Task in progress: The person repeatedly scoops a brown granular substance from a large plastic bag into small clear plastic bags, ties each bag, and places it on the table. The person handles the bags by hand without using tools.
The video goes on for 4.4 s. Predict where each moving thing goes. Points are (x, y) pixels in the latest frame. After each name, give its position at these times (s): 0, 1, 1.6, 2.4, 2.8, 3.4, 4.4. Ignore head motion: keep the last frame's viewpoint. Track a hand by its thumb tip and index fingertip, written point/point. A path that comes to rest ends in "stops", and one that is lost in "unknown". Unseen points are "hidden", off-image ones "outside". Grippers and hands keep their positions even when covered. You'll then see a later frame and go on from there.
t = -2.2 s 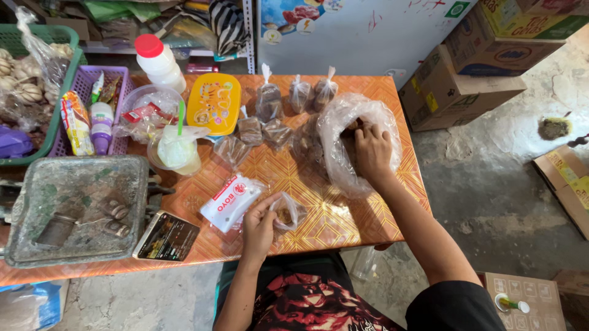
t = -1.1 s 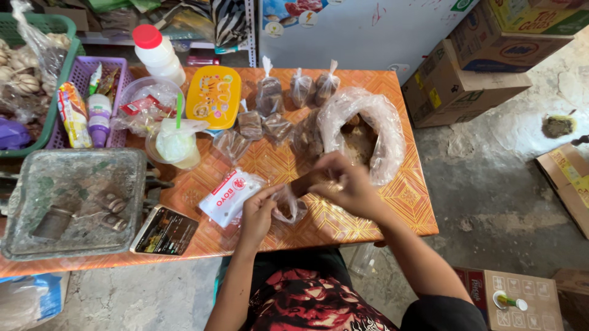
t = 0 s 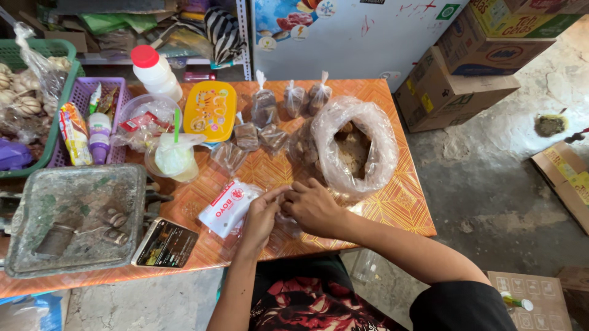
small clear bag of brown pieces: (287, 225) (297, 212) (292, 206) (289, 218) (288, 222) (293, 220) (287, 239)
left hand: (279, 206)/(290, 187) (297, 207)/(283, 184) (285, 203)/(278, 180) (276, 208)/(272, 188) (278, 213)/(277, 201) (284, 221)/(285, 216) (281, 228)/(286, 203)
right hand: (291, 214)/(290, 208) (302, 206)/(300, 198) (300, 218)/(301, 205) (324, 177)/(325, 172) (357, 166)/(351, 166) (355, 154)/(356, 136) (285, 230)/(287, 223)

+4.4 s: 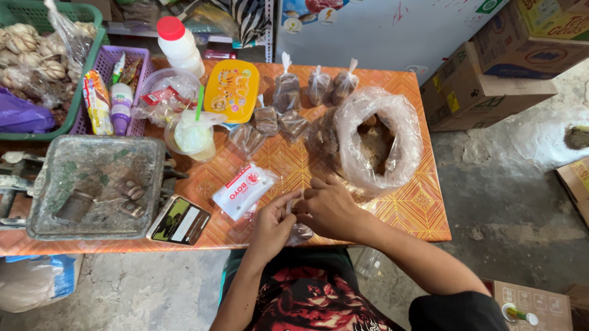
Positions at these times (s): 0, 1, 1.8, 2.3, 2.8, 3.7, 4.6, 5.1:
small clear bag of brown pieces: (299, 228) (309, 199) (308, 182) (312, 198) (319, 186) (319, 193) (317, 207) (312, 206)
left hand: (294, 216)/(301, 191) (294, 184)/(289, 158) (297, 197)/(293, 174) (307, 233)/(305, 188) (301, 211)/(292, 184) (297, 208)/(289, 207) (326, 228)/(306, 193) (277, 199)/(297, 193)
right hand: (298, 219)/(301, 212) (321, 187)/(325, 186) (321, 197)/(325, 169) (331, 192)/(330, 185) (359, 187)/(361, 184) (346, 203)/(348, 199) (327, 202)/(343, 190) (327, 214)/(337, 205)

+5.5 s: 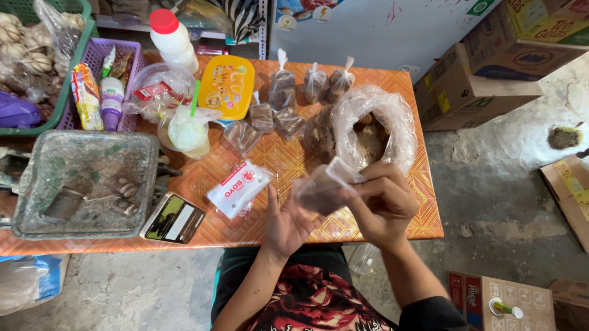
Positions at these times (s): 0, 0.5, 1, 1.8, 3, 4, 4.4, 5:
small clear bag of brown pieces: (324, 189) (336, 183) (313, 191) (312, 215) (297, 218) (299, 190) (291, 195) (317, 205)
left hand: (268, 190)/(306, 181) (268, 190)/(282, 180) (299, 189)/(306, 169) (304, 222)/(306, 215) (295, 204)/(293, 194) (287, 166)/(277, 174) (312, 167)/(301, 163) (334, 225)/(342, 200)
right hand: (333, 193)/(340, 191) (343, 179)/(353, 178) (316, 188)/(322, 185) (335, 213)/(339, 206) (315, 211)/(320, 207) (316, 179)/(324, 167) (310, 184)/(323, 167) (308, 180)/(299, 182)

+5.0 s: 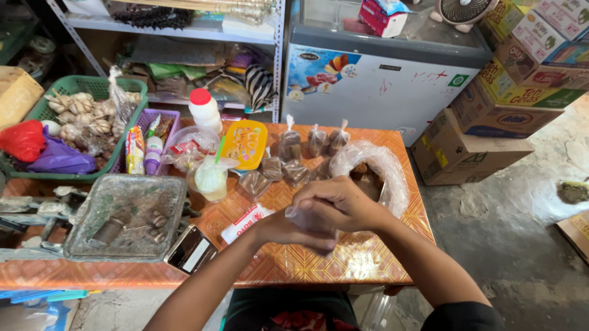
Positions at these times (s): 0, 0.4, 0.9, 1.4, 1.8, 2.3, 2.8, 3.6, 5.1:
small clear bag of brown pieces: (315, 228) (314, 251) (289, 262) (276, 294) (299, 282) (312, 260) (303, 236) (296, 237) (291, 247)
left hand: (331, 247)/(338, 227) (325, 225)/(325, 236) (294, 230)/(303, 241) (304, 257)/(302, 277) (316, 263)/(321, 272) (307, 247)/(324, 239) (308, 225)/(303, 215) (299, 216)/(292, 204) (289, 234)/(286, 230)
right hand: (305, 203)/(298, 205) (324, 176)/(320, 183) (323, 237)/(301, 215) (335, 259)/(316, 240) (334, 273)/(328, 255) (318, 223)/(316, 225) (310, 218)/(310, 218) (308, 222)/(307, 218) (295, 234)/(294, 228)

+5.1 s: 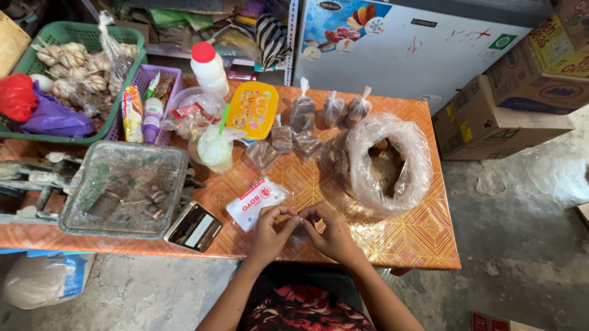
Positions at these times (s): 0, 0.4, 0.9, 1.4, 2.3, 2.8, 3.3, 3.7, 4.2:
small clear bag of brown pieces: (298, 234) (299, 227) (297, 232) (294, 238) (299, 233) (299, 234) (303, 232) (303, 227) (415, 85)
left hand: (297, 219)/(294, 214) (298, 216)/(298, 214) (295, 219)/(295, 214) (296, 225)/(293, 220) (313, 228)/(301, 222) (315, 226)/(304, 230) (316, 230)/(307, 230) (320, 223)/(311, 229) (311, 222)/(305, 206)
right hand: (303, 222)/(303, 215) (306, 216)/(307, 211) (303, 223)/(304, 219) (302, 230)/(302, 223) (310, 228)/(310, 224) (313, 229)/(314, 224) (314, 228)/(316, 222) (313, 223)/(315, 223) (459, 56)/(465, 56)

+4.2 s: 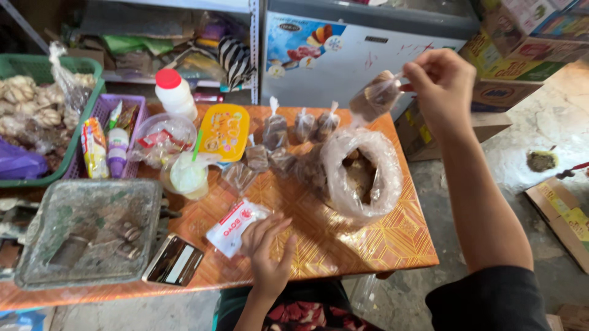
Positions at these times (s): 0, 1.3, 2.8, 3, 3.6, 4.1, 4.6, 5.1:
small clear bag of brown pieces: (376, 97) (366, 118) stops
empty small clear bag: hidden hidden (305, 206) (303, 224) (306, 232) (304, 239) (292, 241) (282, 244)
left hand: (295, 237)/(288, 221) (264, 227)/(254, 201) (302, 219)/(293, 219) (301, 235)/(295, 235) (296, 234)/(288, 223) (289, 233)/(287, 222) (288, 246)/(294, 239) (286, 249)/(286, 233)
right hand: (410, 68)/(415, 68) (259, 212)/(263, 211) (306, 225)/(308, 217) (314, 229)/(317, 231) (318, 221)/(326, 211) (313, 236)/(319, 221) (365, 170)/(364, 163) (357, 186)/(346, 181)

